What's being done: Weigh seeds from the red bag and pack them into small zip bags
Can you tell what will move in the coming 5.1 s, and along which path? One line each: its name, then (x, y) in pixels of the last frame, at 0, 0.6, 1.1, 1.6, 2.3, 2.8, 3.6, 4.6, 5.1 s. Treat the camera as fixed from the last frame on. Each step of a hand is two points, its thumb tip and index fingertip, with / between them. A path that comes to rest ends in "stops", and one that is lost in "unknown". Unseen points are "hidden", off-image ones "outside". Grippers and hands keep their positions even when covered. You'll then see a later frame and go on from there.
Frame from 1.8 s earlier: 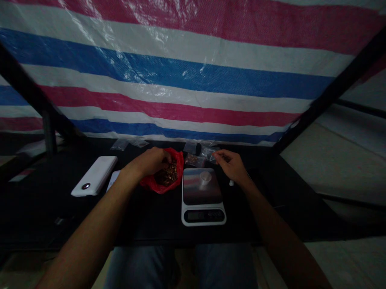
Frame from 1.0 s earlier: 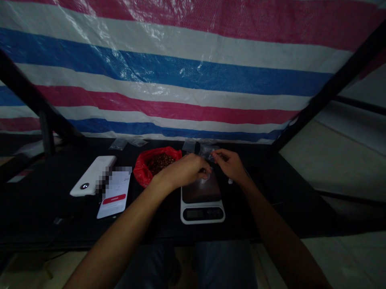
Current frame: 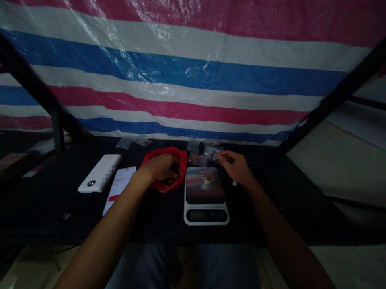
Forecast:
left hand: (173, 173)/(178, 168) (172, 171)/(177, 171) (168, 168)/(174, 169) (201, 170)/(209, 171) (208, 178)/(217, 178) unknown
right hand: (216, 155)/(215, 158) (200, 171)/(199, 172) (213, 163)/(208, 163) (215, 158)/(212, 160) (215, 158)/(213, 161) (214, 158)/(211, 160) (213, 159)/(210, 162) (214, 158)/(212, 162) (211, 179)/(208, 178)

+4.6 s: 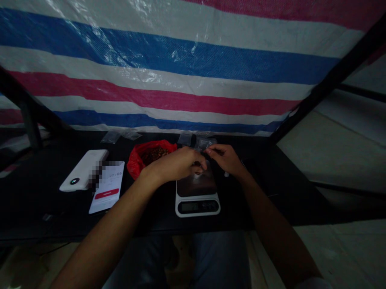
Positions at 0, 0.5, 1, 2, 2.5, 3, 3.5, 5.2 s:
left hand: (199, 169)/(206, 173) (190, 164)/(197, 166) (192, 164)/(195, 162) (162, 165)/(167, 166) (190, 163)/(195, 165) (196, 171)/(201, 176) (195, 168)/(203, 172) (191, 158)/(199, 151)
right hand: (206, 151)/(204, 155) (202, 172)/(200, 170) (203, 166)/(200, 166) (205, 153)/(202, 157) (205, 153)/(203, 158) (205, 158)/(203, 161) (201, 173)/(202, 172) (207, 153)/(202, 153)

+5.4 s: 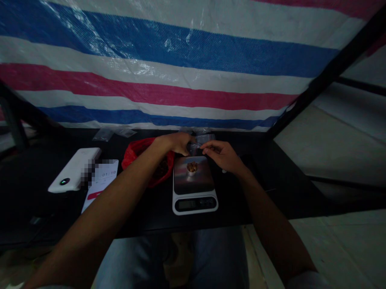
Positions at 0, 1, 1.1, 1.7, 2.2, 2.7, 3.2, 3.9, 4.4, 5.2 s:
small clear plastic cup: (192, 169) (195, 164) (197, 161) (197, 157) (189, 148) (200, 150) (192, 173) stops
small zip bag with seeds: (192, 149) (175, 145) (178, 154) (182, 160) (180, 154) (176, 149) (179, 151) (175, 148) (179, 150) (180, 152)
left hand: (187, 155)/(195, 150) (177, 149)/(183, 141) (184, 160)/(186, 147) (191, 168)/(192, 150) (188, 163)/(188, 140) (182, 158)/(177, 132) (184, 159)/(176, 134) (173, 142)/(177, 141) (177, 144)/(181, 141) (180, 144)/(180, 147)
right hand: (204, 150)/(199, 150) (195, 171)/(192, 163) (197, 167)/(193, 158) (196, 162)/(189, 148) (190, 154)/(186, 141) (197, 160)/(194, 144) (188, 159)/(187, 151) (184, 144)/(186, 140) (185, 144)/(184, 146) (184, 145)/(183, 148)

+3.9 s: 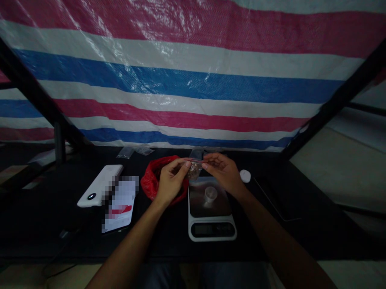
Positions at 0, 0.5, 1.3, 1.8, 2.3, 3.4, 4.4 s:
small zip bag with seeds: (194, 169) (198, 172) (201, 173) (208, 173) (235, 161) hidden (252, 167)
left hand: (192, 163)/(194, 162) (196, 165)/(198, 162) (198, 166)/(197, 168) (199, 163)/(199, 165) (160, 169)/(153, 160) (176, 188)/(181, 174) (200, 178)/(204, 179)
right hand: (202, 165)/(203, 161) (202, 165)/(201, 167) (202, 166)/(201, 169) (212, 164)/(211, 167) (222, 160)/(222, 158) (203, 158)/(200, 158) (215, 161)/(213, 163)

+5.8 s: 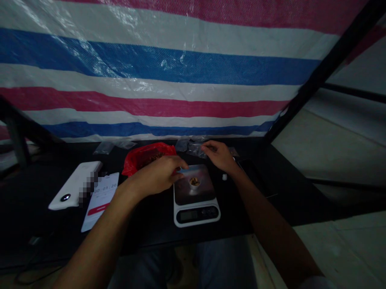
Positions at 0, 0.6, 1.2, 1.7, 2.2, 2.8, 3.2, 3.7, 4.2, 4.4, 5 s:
white digital scale: (195, 195) (195, 195) (195, 195) (196, 194) (193, 192) (195, 181) stops
left hand: (184, 175)/(190, 172) (175, 166)/(177, 171) (195, 176)/(200, 178) (160, 164)/(165, 162) unknown
right hand: (202, 147)/(200, 150) (201, 148)/(199, 151) (201, 149)/(199, 151) (206, 211)/(214, 163) (193, 221)/(208, 169) (208, 169)/(217, 145) (202, 142)/(207, 132) (205, 146)/(206, 137) (203, 148)/(201, 144) (201, 151)/(198, 147) (219, 170)/(218, 169)

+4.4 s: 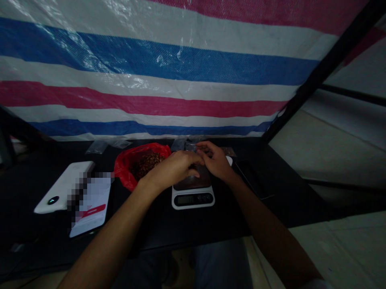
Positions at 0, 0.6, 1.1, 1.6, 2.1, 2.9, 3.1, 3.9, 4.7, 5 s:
left hand: (197, 171)/(204, 167) (176, 166)/(179, 168) (164, 193)/(169, 198) (190, 159)/(191, 155) (192, 163)/(193, 159) (184, 162)/(187, 152) (189, 162)/(193, 152) (168, 179)/(172, 175) (189, 167)/(197, 168) (189, 171)/(196, 170)
right hand: (198, 151)/(195, 147) (216, 171)/(215, 170) (223, 171)/(218, 174) (198, 162)/(194, 160) (192, 168)/(191, 166) (200, 156)/(196, 157) (200, 156)/(197, 158) (202, 154)/(199, 156) (204, 153)/(201, 155) (205, 152)/(202, 154)

